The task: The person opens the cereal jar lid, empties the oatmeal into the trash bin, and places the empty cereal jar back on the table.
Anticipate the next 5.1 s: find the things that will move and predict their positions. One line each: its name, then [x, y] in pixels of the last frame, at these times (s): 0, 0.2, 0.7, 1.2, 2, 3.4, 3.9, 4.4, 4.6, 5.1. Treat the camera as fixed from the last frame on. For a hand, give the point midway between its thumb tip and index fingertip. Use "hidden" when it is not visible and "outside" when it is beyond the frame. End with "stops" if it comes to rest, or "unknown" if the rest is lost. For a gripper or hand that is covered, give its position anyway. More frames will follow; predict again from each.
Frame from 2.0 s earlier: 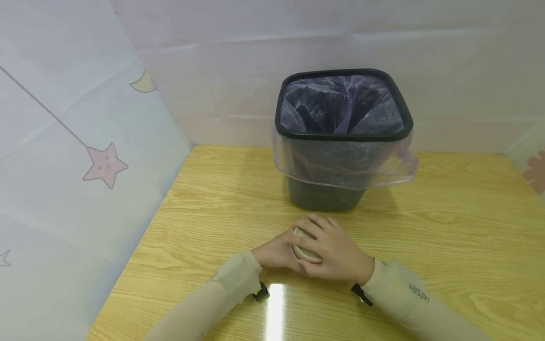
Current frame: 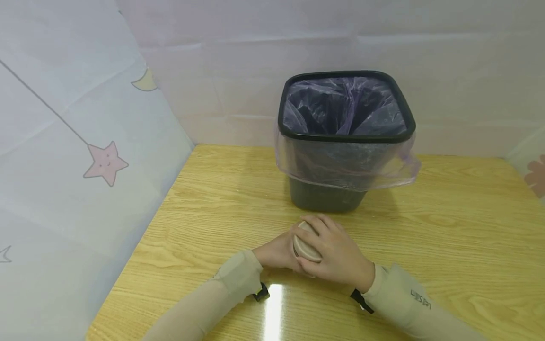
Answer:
round beige jar lid: [313, 241] [313, 240] [313, 238] [320, 237] [337, 238] [354, 238] [356, 239] stops
right hand: [299, 245] [299, 244] [300, 241] [308, 237] [323, 236] [340, 235] [343, 236] stops

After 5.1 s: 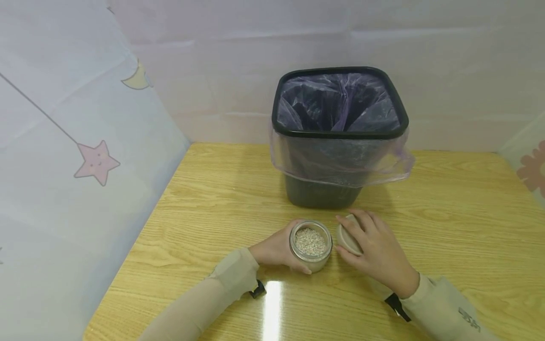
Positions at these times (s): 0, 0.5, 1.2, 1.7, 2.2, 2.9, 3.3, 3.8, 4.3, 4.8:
round beige jar lid: [354, 236] [355, 237] [355, 239] [354, 241] [353, 244] [353, 249] [352, 252] [351, 260] [352, 262] [354, 264]

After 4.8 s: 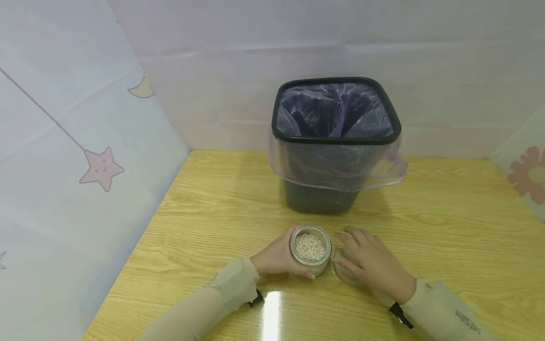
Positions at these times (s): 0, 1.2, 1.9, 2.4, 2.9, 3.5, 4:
right hand: [342, 248] [354, 230] [369, 208] [371, 200] [385, 183] [402, 152] [405, 139]

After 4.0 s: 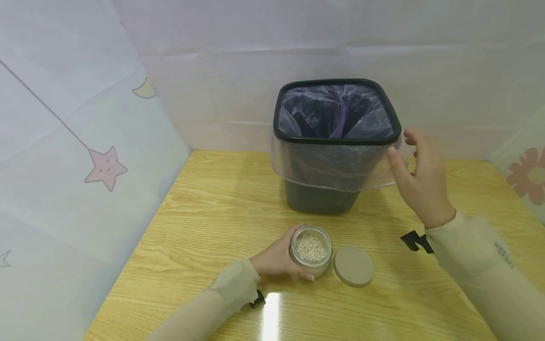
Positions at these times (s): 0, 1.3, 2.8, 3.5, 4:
clear cereal jar with oatmeal: [311, 252] [314, 254] [277, 173] [271, 162] [261, 128]
left hand: [316, 250] [323, 256] [287, 168] [282, 156] [271, 121]
right hand: [405, 140] [394, 104] stops

